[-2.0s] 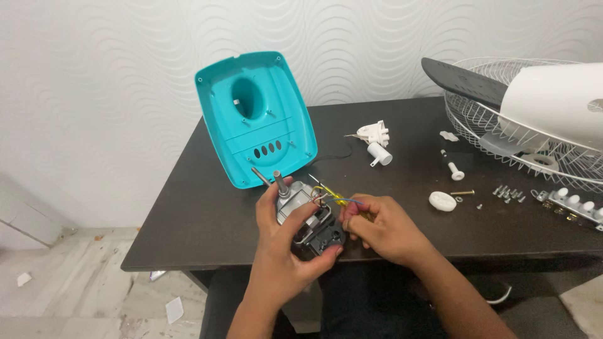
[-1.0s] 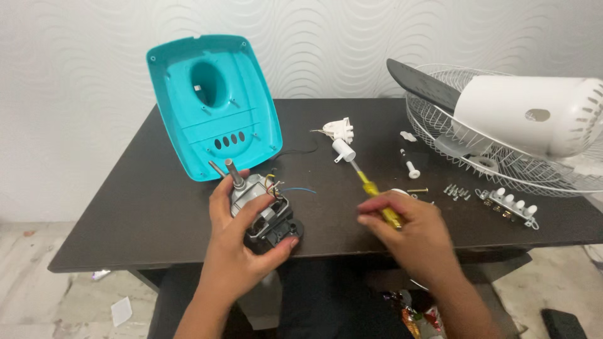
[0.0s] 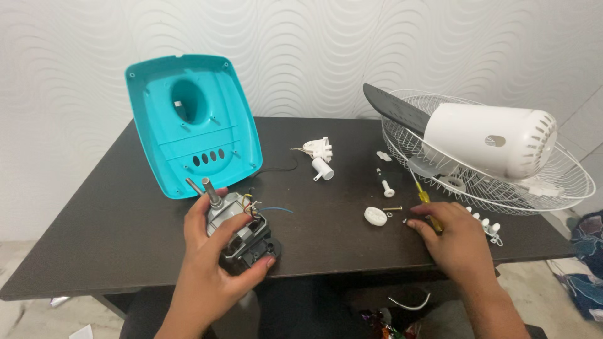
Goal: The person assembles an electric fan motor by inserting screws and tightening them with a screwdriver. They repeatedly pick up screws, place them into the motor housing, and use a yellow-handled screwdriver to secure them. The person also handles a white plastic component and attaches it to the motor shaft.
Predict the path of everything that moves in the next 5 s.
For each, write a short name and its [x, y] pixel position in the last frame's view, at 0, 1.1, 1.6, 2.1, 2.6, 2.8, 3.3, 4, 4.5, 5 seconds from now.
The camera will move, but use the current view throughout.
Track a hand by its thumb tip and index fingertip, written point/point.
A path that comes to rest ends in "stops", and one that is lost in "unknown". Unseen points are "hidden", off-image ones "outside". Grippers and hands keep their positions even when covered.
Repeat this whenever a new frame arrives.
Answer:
yellow-handled screwdriver: [426, 201] [326, 228] stops
small silver screw: hidden hidden hidden hidden [427, 205] [436, 191] hidden hidden [283, 235] [273, 227]
left hand: [270, 263]/[252, 219] [268, 261]/[248, 216] [269, 260]/[248, 216] [267, 260]/[247, 214] [268, 260]/[247, 214] [268, 260]/[247, 214] [267, 260]/[248, 216] [275, 276]/[250, 219] [274, 274]/[250, 218] [273, 272]/[250, 216]
right hand: [410, 223]/[417, 210] [446, 206]/[449, 199] [434, 209]/[437, 200] [430, 211]/[432, 202] [431, 209]/[436, 200] [436, 194]/[444, 187] [307, 251]/[307, 234] [285, 260]/[282, 237] [291, 240]/[287, 231] [281, 228]/[277, 224]

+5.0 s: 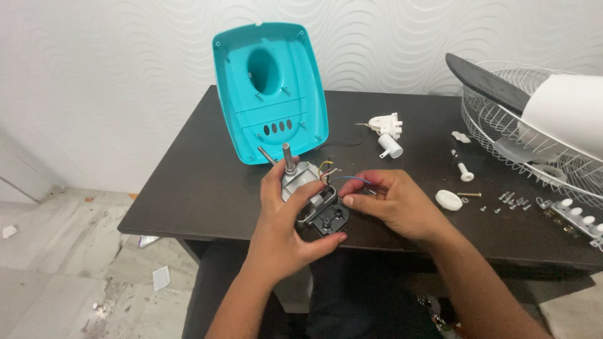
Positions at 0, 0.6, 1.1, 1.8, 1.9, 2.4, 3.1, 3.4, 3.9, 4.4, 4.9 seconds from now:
yellow-handled screwdriver: [373, 193] [373, 193] [373, 193] [373, 193] [373, 193] [388, 221] [386, 232] [381, 234] stops
right hand: [350, 200]/[345, 196] [347, 204]/[348, 195] [344, 206]/[343, 203] [379, 195]/[381, 194] [402, 205]/[408, 190] [388, 231]/[393, 216] [384, 240]/[391, 229] [379, 244]/[387, 231] [377, 247]/[384, 232] [376, 239]/[383, 225] [368, 238]/[375, 217]

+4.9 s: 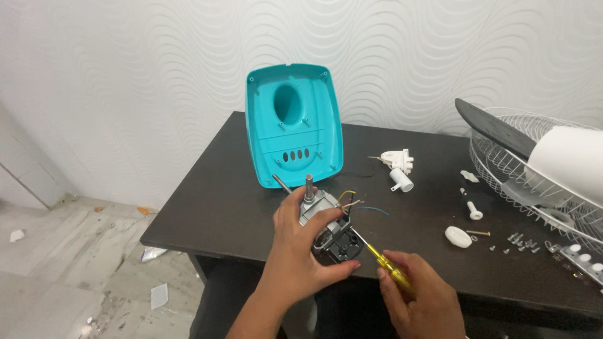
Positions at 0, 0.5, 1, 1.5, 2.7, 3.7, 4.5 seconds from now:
yellow-handled screwdriver: [386, 264] [381, 261] [380, 262] [376, 253] [386, 259] stops
right hand: [377, 268]/[384, 248] [394, 250]/[381, 264] [384, 266]/[390, 248] [388, 253]/[384, 249] [401, 258]/[401, 250] [397, 264]/[409, 257] [398, 268]/[410, 261]

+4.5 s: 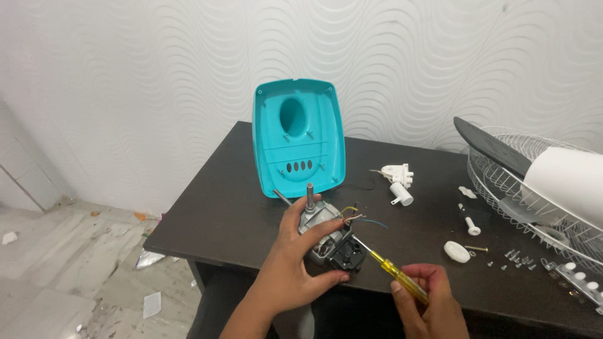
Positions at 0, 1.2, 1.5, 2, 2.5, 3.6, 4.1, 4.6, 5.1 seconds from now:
yellow-handled screwdriver: [392, 270] [391, 264] [388, 265] [391, 267] [374, 300] [368, 294] [371, 294] [369, 295] [375, 293]
left hand: [348, 281]/[342, 223] [343, 277]/[337, 229] [341, 279]/[338, 235] [341, 280]/[337, 230] [325, 272]/[337, 223] [326, 274]/[337, 226] [329, 274]/[339, 225] [331, 282]/[338, 226] [333, 280]/[342, 228]
right hand: [398, 281]/[410, 274] [401, 263]/[399, 276] [400, 261]/[393, 275] [404, 263]/[399, 280] [380, 317]/[382, 294] [371, 315]/[375, 289] [375, 308]/[390, 288] [382, 305]/[382, 300] [384, 305]/[389, 301]

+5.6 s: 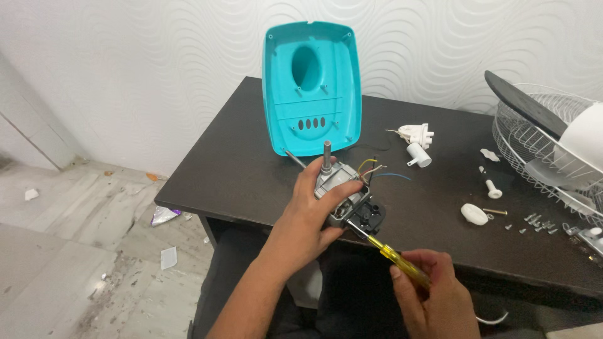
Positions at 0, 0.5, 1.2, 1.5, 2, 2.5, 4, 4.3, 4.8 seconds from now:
metal fan motor with black bracket: [346, 198] [346, 196] [345, 196] [346, 197] [347, 198] [349, 203] [356, 208] stops
left hand: [344, 235]/[357, 185] [359, 239]/[357, 186] [362, 239]/[356, 182] [360, 236]/[355, 181] [352, 233]/[357, 182] [355, 240]/[361, 191] [374, 250]/[372, 205] stops
right hand: [397, 267]/[413, 258] [410, 257]/[410, 258] [410, 256]/[411, 263] [398, 268]/[415, 253] [412, 254]/[409, 261] [395, 268]/[406, 259] [407, 256]/[401, 267] [403, 271]/[409, 264] [413, 251]/[399, 272]

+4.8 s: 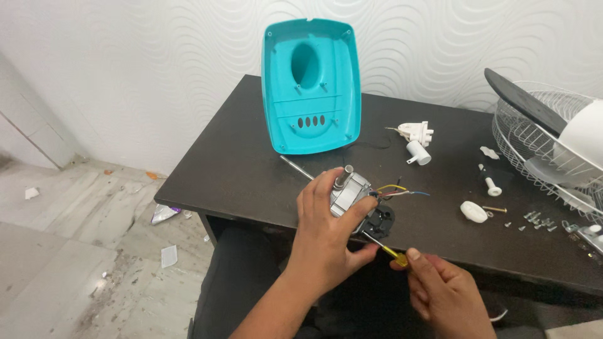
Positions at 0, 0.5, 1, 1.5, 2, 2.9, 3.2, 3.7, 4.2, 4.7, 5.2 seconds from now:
metal fan motor with black bracket: [356, 204] [352, 197] [354, 200] [347, 196] [341, 192] [300, 180] [298, 179] [307, 179] [314, 182] [325, 185] [327, 185]
yellow-handled screwdriver: [397, 256] [443, 247] [413, 201] [409, 202] [407, 202] [404, 201] [408, 196] stops
left hand: [375, 248]/[374, 201] [377, 245]/[367, 186] [375, 243]/[367, 184] [340, 226]/[356, 171] [347, 215]/[340, 164] [317, 199]/[283, 154] [315, 201]/[276, 154] [311, 208]/[294, 151] [322, 209]/[306, 158] [327, 206]/[325, 161] [329, 210]/[333, 166]
right hand: [414, 248]/[399, 269] [453, 260]/[446, 251] [408, 219]/[406, 200] [402, 218]/[407, 191] [398, 217]/[408, 194] [397, 220]/[406, 200] [410, 218]/[426, 187] [573, 247]/[584, 238] [562, 238]/[584, 228] [550, 240]/[567, 245] [542, 237]/[553, 229]

